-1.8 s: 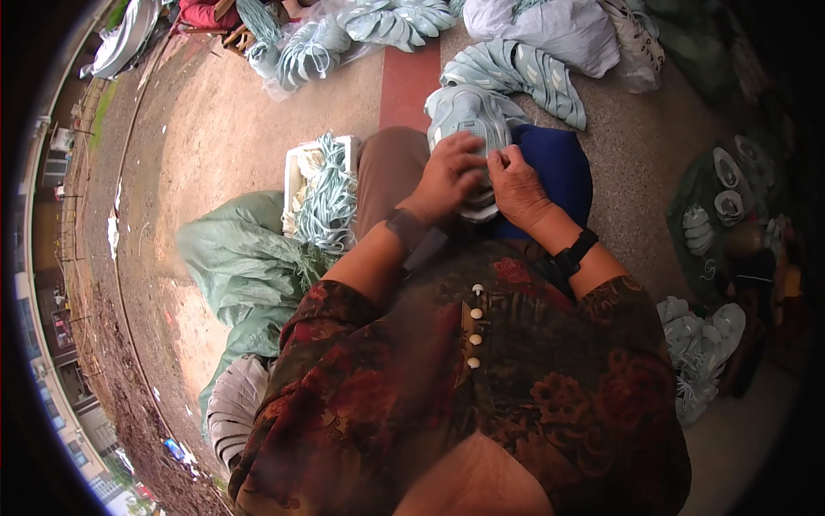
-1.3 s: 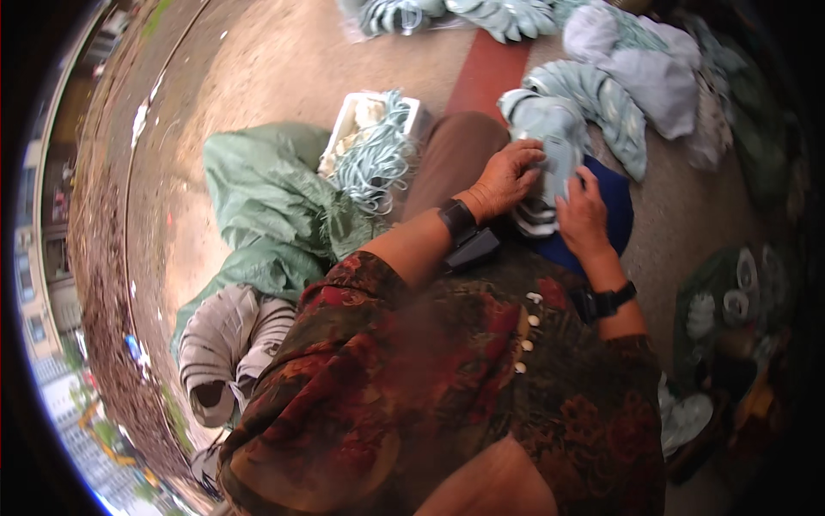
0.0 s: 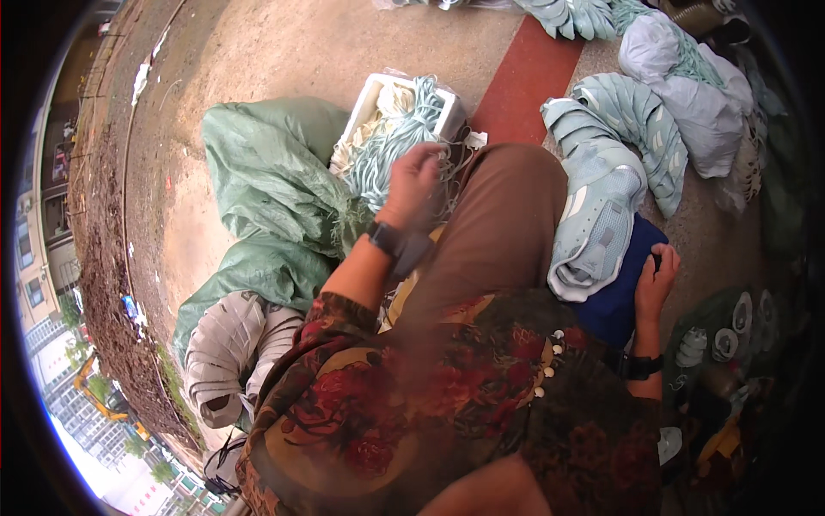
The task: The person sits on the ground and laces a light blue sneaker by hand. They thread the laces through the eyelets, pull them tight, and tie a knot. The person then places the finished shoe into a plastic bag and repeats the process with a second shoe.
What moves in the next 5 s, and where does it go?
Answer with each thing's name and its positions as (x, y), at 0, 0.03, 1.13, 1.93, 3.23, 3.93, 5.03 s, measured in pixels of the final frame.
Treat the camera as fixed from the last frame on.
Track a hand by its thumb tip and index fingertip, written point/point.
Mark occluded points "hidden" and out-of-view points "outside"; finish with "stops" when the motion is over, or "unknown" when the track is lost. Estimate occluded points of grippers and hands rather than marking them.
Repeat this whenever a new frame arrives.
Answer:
light blue shoelace: (438, 165) (452, 169) (560, 252) (585, 205) (594, 187) (595, 186) (600, 190)
left hand: (430, 157)/(435, 150) (446, 165)/(452, 157) (549, 223)/(554, 209) (576, 205)/(573, 195) (591, 192)/(593, 187) stops
right hand: (648, 259)/(654, 250) (645, 256)/(652, 246) (591, 263)/(591, 264) (603, 197)/(617, 196) (603, 197)/(617, 194) (613, 196)/(612, 195) (615, 196)/(619, 197)

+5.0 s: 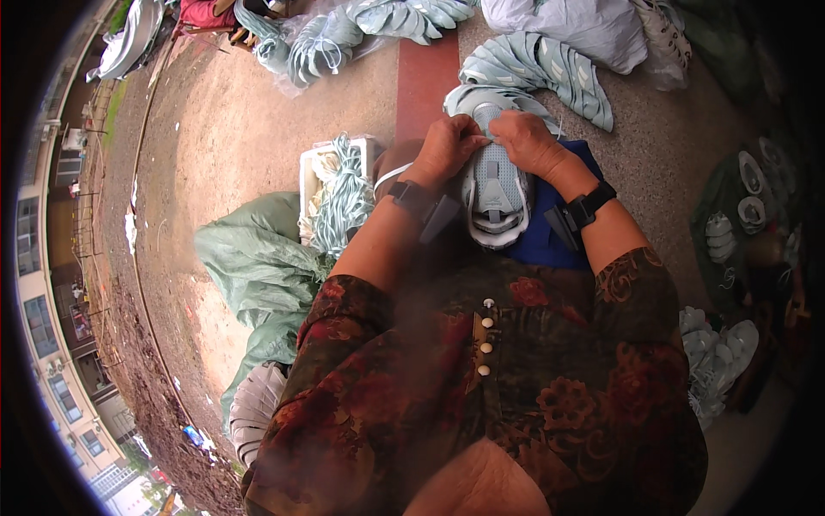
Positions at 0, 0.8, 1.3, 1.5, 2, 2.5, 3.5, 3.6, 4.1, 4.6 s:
light blue shoelace: (485, 139) (479, 142) (478, 141) (482, 136) (478, 136) (456, 142) (483, 143) (482, 142) (478, 143) (495, 145)
left hand: (484, 143)/(475, 137) (446, 152)/(442, 141) (355, 174)/(354, 168) (332, 185)/(332, 180) (264, 220)/(263, 217) (263, 267)/(263, 270) (437, 162)/(443, 171) (437, 162)/(443, 171) (463, 161)/(463, 162) (491, 150)/(491, 148)
right hand: (501, 135)/(504, 133) (514, 130)/(514, 128) (584, 145)/(580, 146) (662, 159)/(660, 158) (746, 273)/(747, 274) (661, 209)/(665, 215) (509, 129)/(521, 134) (511, 130)/(521, 133) (499, 129)/(507, 129) (507, 147)/(506, 145)

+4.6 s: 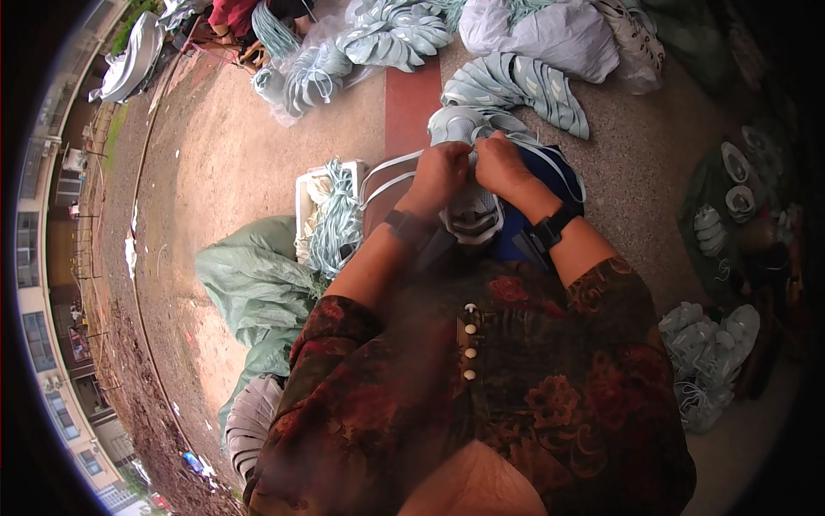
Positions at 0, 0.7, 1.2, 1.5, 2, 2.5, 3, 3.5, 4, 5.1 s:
light blue shoelace: (470, 155) (427, 156) (442, 159) (437, 152) (451, 147) (459, 148) (476, 133) (457, 146) (490, 141) (468, 159)
left hand: (466, 158)/(466, 157) (476, 159)/(472, 160) (399, 178)/(404, 173) (416, 168)/(418, 172) (447, 149)/(442, 148) (452, 148)/(449, 151) (466, 161)/(460, 161) (453, 157)/(451, 158) (460, 177)/(462, 163) (476, 192)/(472, 191)
right hand: (482, 156)/(481, 154) (491, 154)/(486, 152) (463, 156)/(463, 154) (464, 162)/(461, 149) (463, 163)/(460, 147) (473, 153)/(469, 151) (471, 150)/(471, 149) (467, 157)/(466, 157) (560, 102)/(556, 99) (470, 155)/(467, 156)

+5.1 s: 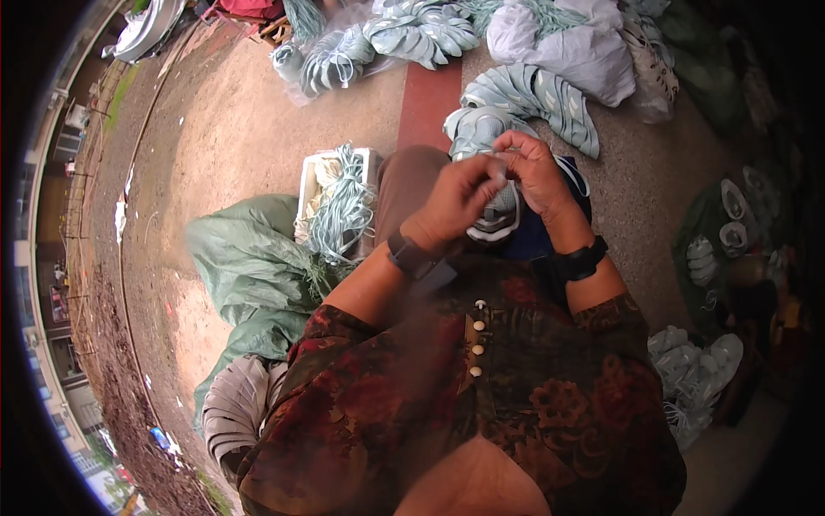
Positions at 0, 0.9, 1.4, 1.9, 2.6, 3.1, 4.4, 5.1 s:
light blue shoelace: (498, 156) (482, 162) (507, 167) (530, 174) (604, 201) (620, 200) (501, 214) (508, 229)
left hand: (504, 188)/(500, 187) (476, 167)/(479, 162) (486, 182)/(489, 177) (471, 162)/(470, 154) (472, 141)/(466, 136) (457, 134)/(453, 139) (515, 198)/(499, 199) (524, 251)/(508, 264)
right hand: (498, 153)/(495, 153) (486, 176)/(492, 184) (505, 146)/(502, 154) unknown

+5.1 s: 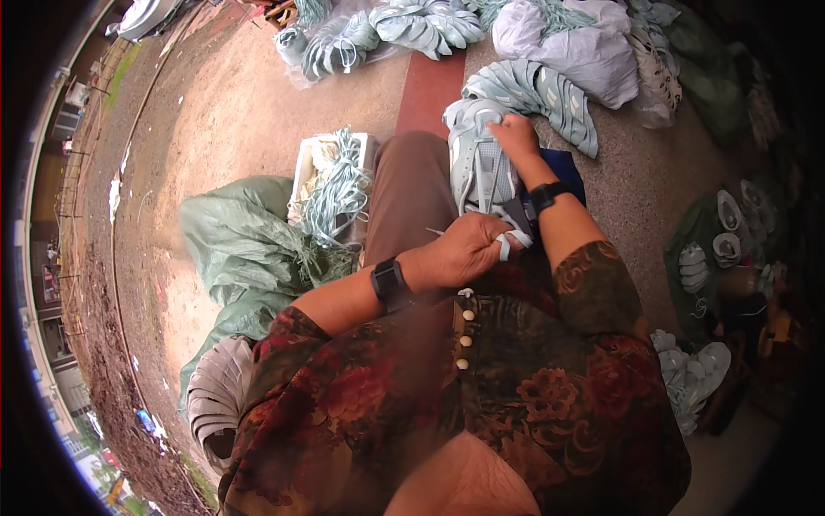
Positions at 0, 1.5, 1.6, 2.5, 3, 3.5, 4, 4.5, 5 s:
light blue shoelace: (503, 217) (482, 148) (481, 146) (486, 134) (487, 145) stops
left hand: (518, 239)/(502, 252) (419, 156)/(423, 139) (439, 153)/(447, 132) (471, 127)/(468, 122) (386, 159)/(388, 156) (269, 259)/(271, 260) (321, 239)/(315, 252) (456, 147)/(451, 153) (461, 144)/(458, 151)
right hand: (493, 124)/(501, 130) (542, 160)/(538, 153) (527, 154)/(522, 147) (508, 135)/(507, 132) (567, 171)/(563, 169) (642, 307)/(642, 308) (607, 265)/(611, 270) (508, 142)/(519, 150) (505, 143)/(512, 149)

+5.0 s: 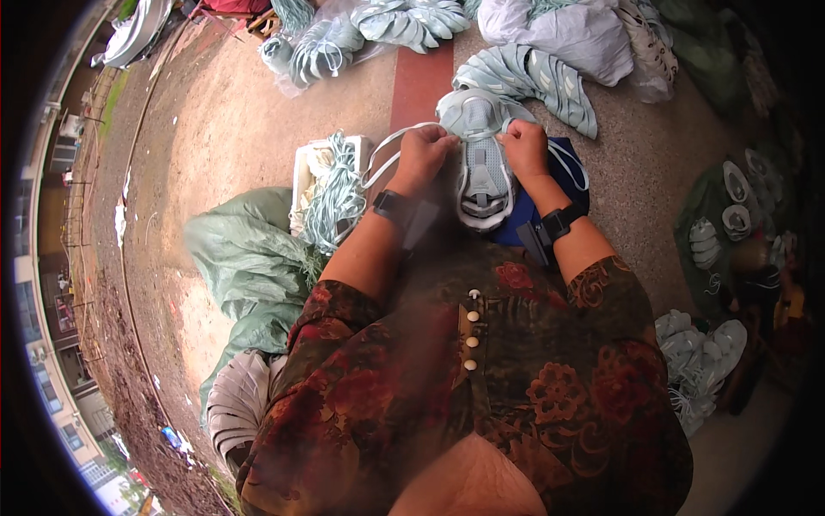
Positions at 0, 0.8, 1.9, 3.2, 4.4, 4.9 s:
light blue shoelace: (477, 135) (479, 133) (482, 135) (479, 154) (486, 138) (486, 138)
left hand: (453, 139)/(451, 147) (459, 136)/(452, 139) (452, 150)/(444, 150) (261, 245)/(259, 247) (467, 136)/(465, 144) (464, 140)/(464, 143)
right hand: (499, 134)/(506, 140) (504, 139)/(506, 145) (525, 131)/(523, 130) (673, 246)/(674, 246) (499, 123)/(503, 131) (499, 125)/(506, 134)

